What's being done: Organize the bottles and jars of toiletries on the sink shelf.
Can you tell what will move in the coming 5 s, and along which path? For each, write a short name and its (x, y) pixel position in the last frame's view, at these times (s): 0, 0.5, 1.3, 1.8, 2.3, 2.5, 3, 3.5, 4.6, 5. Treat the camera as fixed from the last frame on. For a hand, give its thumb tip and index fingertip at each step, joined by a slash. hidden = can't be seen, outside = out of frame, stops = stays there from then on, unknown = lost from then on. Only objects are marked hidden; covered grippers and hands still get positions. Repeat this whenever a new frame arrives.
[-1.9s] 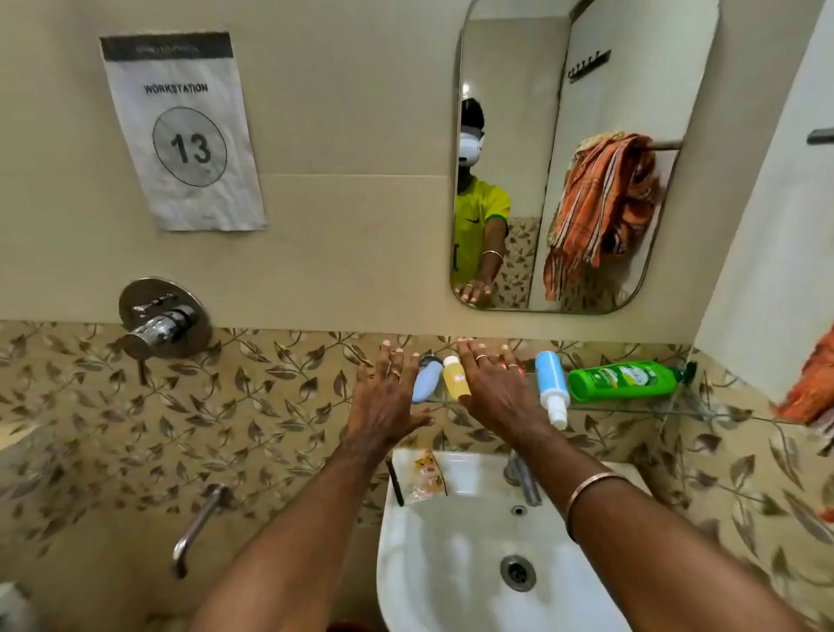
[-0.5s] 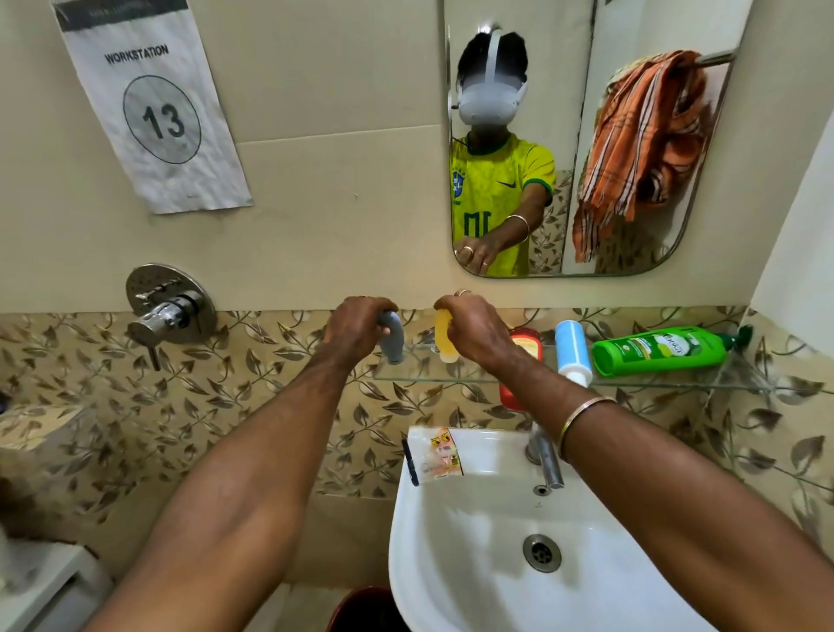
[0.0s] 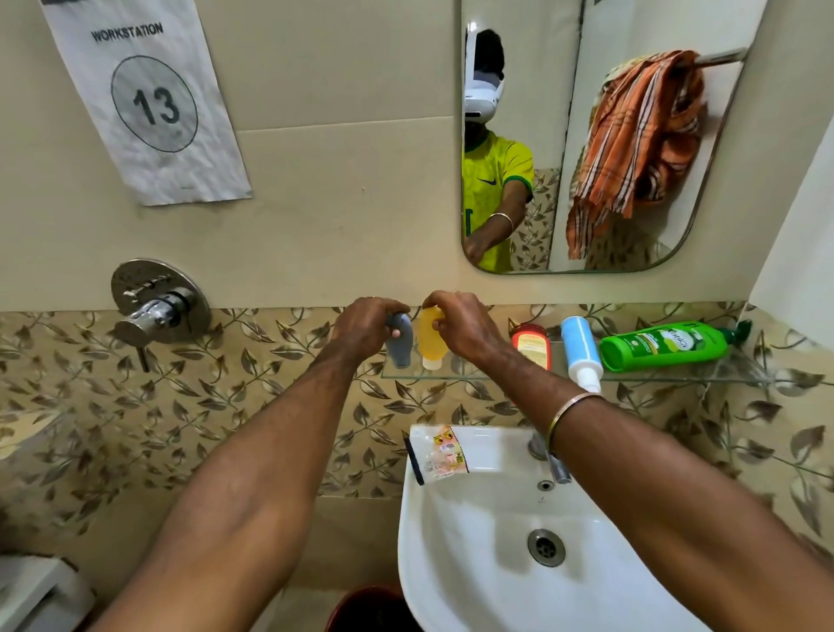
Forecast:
red bottle: (530, 352) (530, 352) (530, 352) (537, 356) (522, 336) (506, 325) (477, 318) (471, 318) stops
blue and white pump bottle: (581, 352) (581, 352) (581, 352) (588, 357) (585, 353) (571, 340) (532, 323) (518, 321) stops
left hand: (393, 330)/(405, 305) (393, 335)/(403, 301) (457, 326)/(478, 289) (526, 408)/(548, 361) (512, 356)/(523, 316) (485, 327)/(501, 290) (473, 290)/(484, 259) (466, 289)/(481, 260) (475, 280)/(497, 209) (570, 298)/(617, 249)
right hand: (436, 323)/(426, 304) (433, 326)/(423, 304) (525, 293)/(509, 267) (606, 365)/(566, 331) (595, 377)/(556, 344) (571, 361)/(551, 321) (526, 308)/(523, 282) (515, 332)/(515, 289) (600, 319)/(590, 295) (622, 330)/(681, 330)

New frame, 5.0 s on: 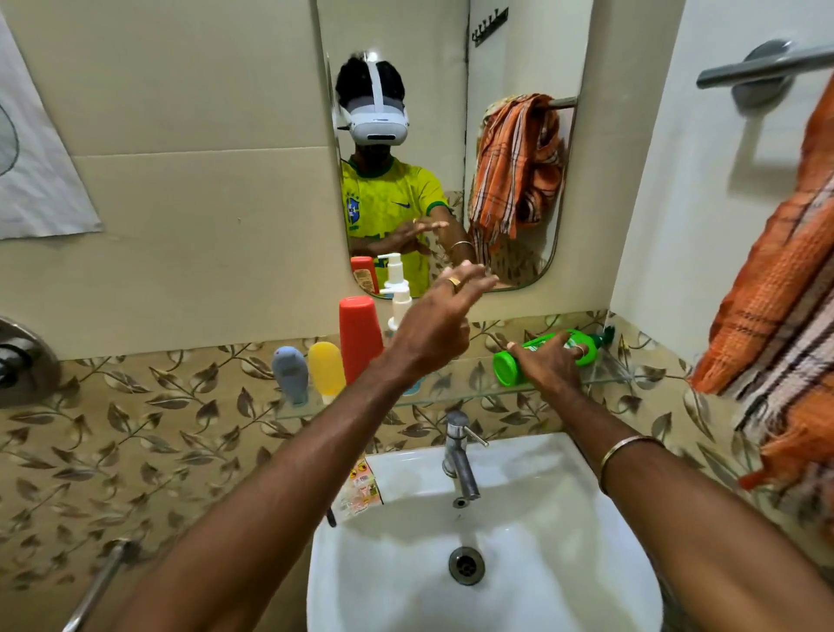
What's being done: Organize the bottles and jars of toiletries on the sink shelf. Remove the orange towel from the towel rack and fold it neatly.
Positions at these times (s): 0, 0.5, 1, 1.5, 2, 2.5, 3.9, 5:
green pump bottle: (549, 356) (561, 356) (530, 330) (464, 316) (450, 320) (446, 321) (445, 339) (445, 339)
orange plaid towel: (779, 313) (779, 313) (779, 313) (779, 313) (779, 313) (779, 313) (779, 313) outside
left hand: (452, 322)/(488, 273) (529, 382)/(518, 363) (498, 387)/(487, 364) (459, 384)/(450, 374) (450, 388)/(439, 377) (447, 392)/(432, 372) outside/(800, 332) outside
right hand: (508, 345)/(558, 340) (514, 361)/(552, 365) (477, 358)/(517, 350) (443, 376)/(485, 322) (435, 376)/(474, 322) (432, 378)/(473, 322) outside unknown

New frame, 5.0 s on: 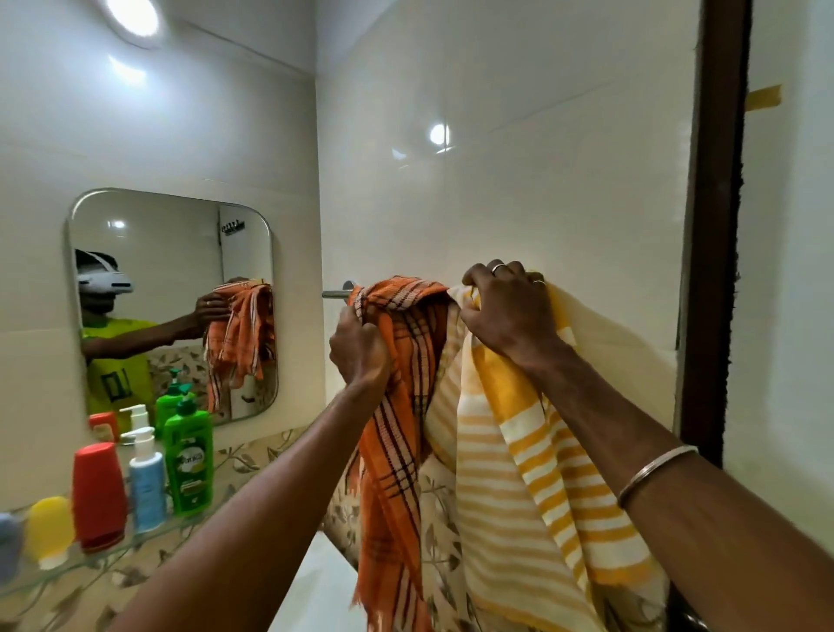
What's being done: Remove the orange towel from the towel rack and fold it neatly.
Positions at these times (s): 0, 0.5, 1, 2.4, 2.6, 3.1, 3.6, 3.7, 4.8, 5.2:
orange plaid towel: (395, 404) (347, 409) (260, 467) outside outside outside outside outside outside outside
left hand: (351, 321)/(368, 313) (261, 311)/(238, 313) (148, 333)/(160, 338) outside outside outside outside outside outside outside
right hand: (463, 298)/(468, 278) (414, 307)/(407, 251) (275, 330)/(269, 320) outside outside outside outside outside outside outside

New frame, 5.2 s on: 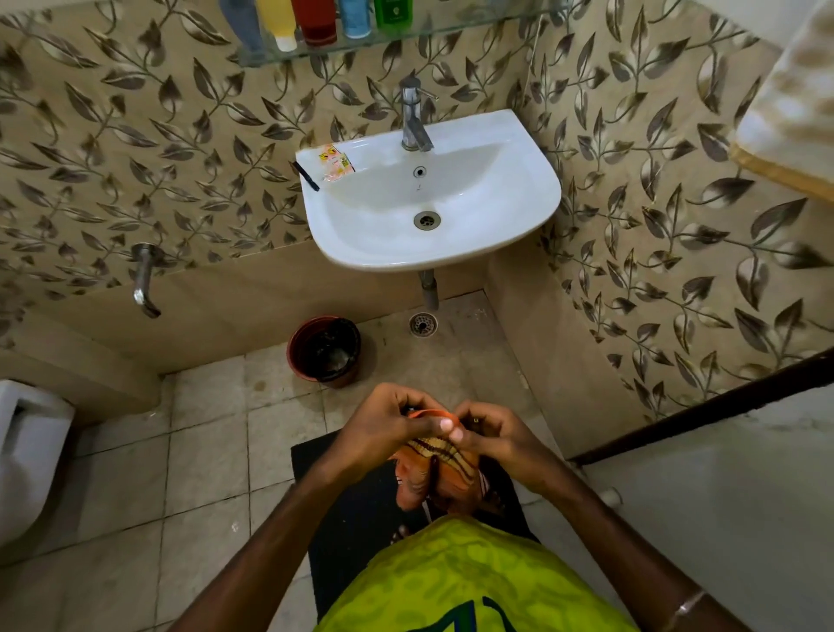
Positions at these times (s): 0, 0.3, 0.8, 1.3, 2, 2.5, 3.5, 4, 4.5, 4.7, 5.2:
orange plaid towel: (438, 466) (444, 457) (449, 413) (501, 429) (492, 407) (486, 425) (467, 429) (486, 444) (467, 430) (462, 427) (483, 449)
left hand: (448, 421)/(451, 420) (453, 406)/(454, 407) (423, 353)/(427, 354) (490, 383)/(500, 361) (464, 351)/(470, 353) (468, 380)/(483, 346) (438, 383)/(439, 377) (476, 404)/(484, 399) (450, 383)/(455, 383) (434, 380)/(436, 367) (475, 411)/(484, 406)
right hand: (449, 430)/(441, 428) (455, 422)/(452, 426) (478, 416)/(481, 422) (494, 388)/(493, 394) (504, 401)/(508, 409) (475, 386)/(476, 392) (485, 415)/(486, 421) (485, 407)/(482, 415) (497, 421)/(495, 427) (496, 416)/(497, 422) (489, 415)/(485, 415)

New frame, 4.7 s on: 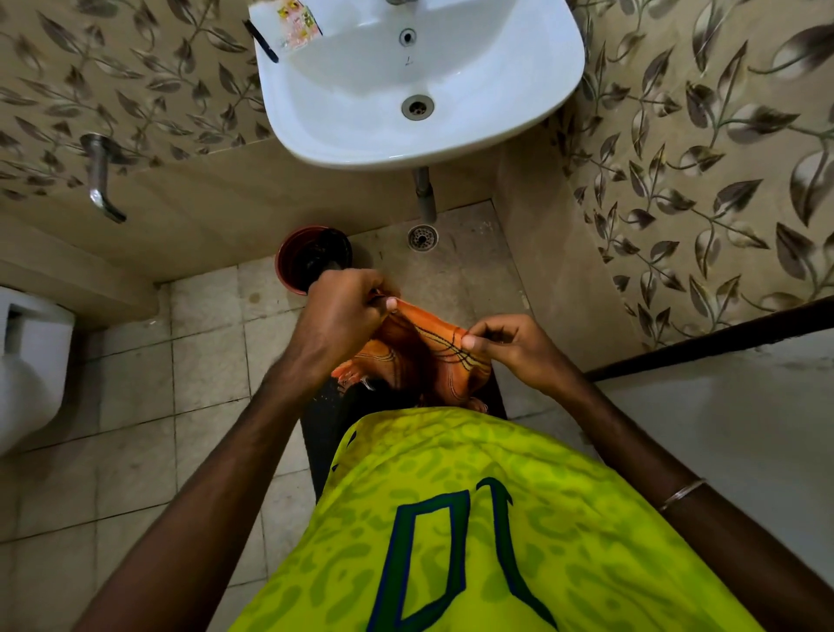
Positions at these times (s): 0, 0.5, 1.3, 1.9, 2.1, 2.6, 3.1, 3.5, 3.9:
orange plaid towel: (424, 354) (443, 379) (429, 354) (448, 368) (441, 363) (432, 348) (453, 377) (438, 367) (437, 360)
left hand: (391, 301)/(396, 286) (437, 338)/(449, 333) (400, 308)/(410, 299) (438, 324)/(452, 324) (431, 320)/(444, 320) (410, 305)/(418, 268) (448, 336)/(458, 335) (426, 323)/(436, 324) (412, 311)/(420, 266)
right hand: (464, 343)/(464, 349) (453, 343)/(449, 343) (467, 338)/(468, 346) (458, 333)/(460, 341) (466, 338)/(468, 348) (470, 343)/(475, 355) (465, 346)/(465, 352) (479, 360)/(474, 362) (478, 347)/(480, 355)

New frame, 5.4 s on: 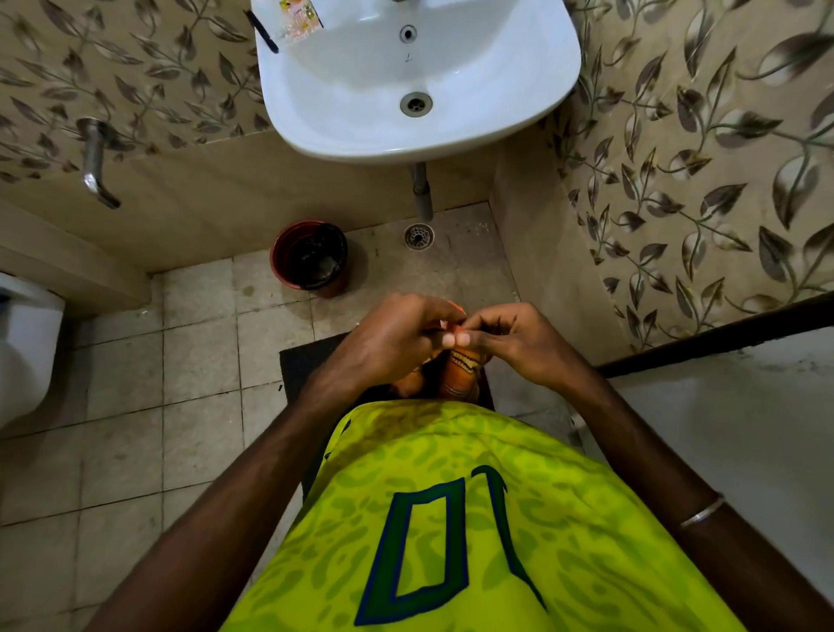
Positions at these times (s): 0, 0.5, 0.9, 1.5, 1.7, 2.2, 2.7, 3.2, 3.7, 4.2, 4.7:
orange plaid towel: (450, 371) (444, 362) (431, 356) (447, 374) (446, 371) (432, 362) (444, 373) (429, 363) (432, 357) (448, 369) (441, 357)
left hand: (449, 339)/(467, 316) (435, 327)/(441, 327) (416, 311)/(421, 313) (446, 337)/(452, 324) (441, 335)/(443, 328) (415, 328)/(419, 319) (445, 339)/(456, 325) (421, 325)/(428, 321) (402, 318)/(411, 312) (451, 340)/(452, 337) (433, 323)/(436, 323)
right hand: (456, 338)/(455, 344) (460, 356)/(456, 349) (470, 339)/(464, 339) (453, 330)/(448, 329) (454, 341)/(455, 341) (464, 342)/(468, 349) (453, 334)/(455, 343) (460, 342)/(466, 353) (465, 328)/(471, 343) (453, 331)/(459, 340) (476, 337)/(484, 351)

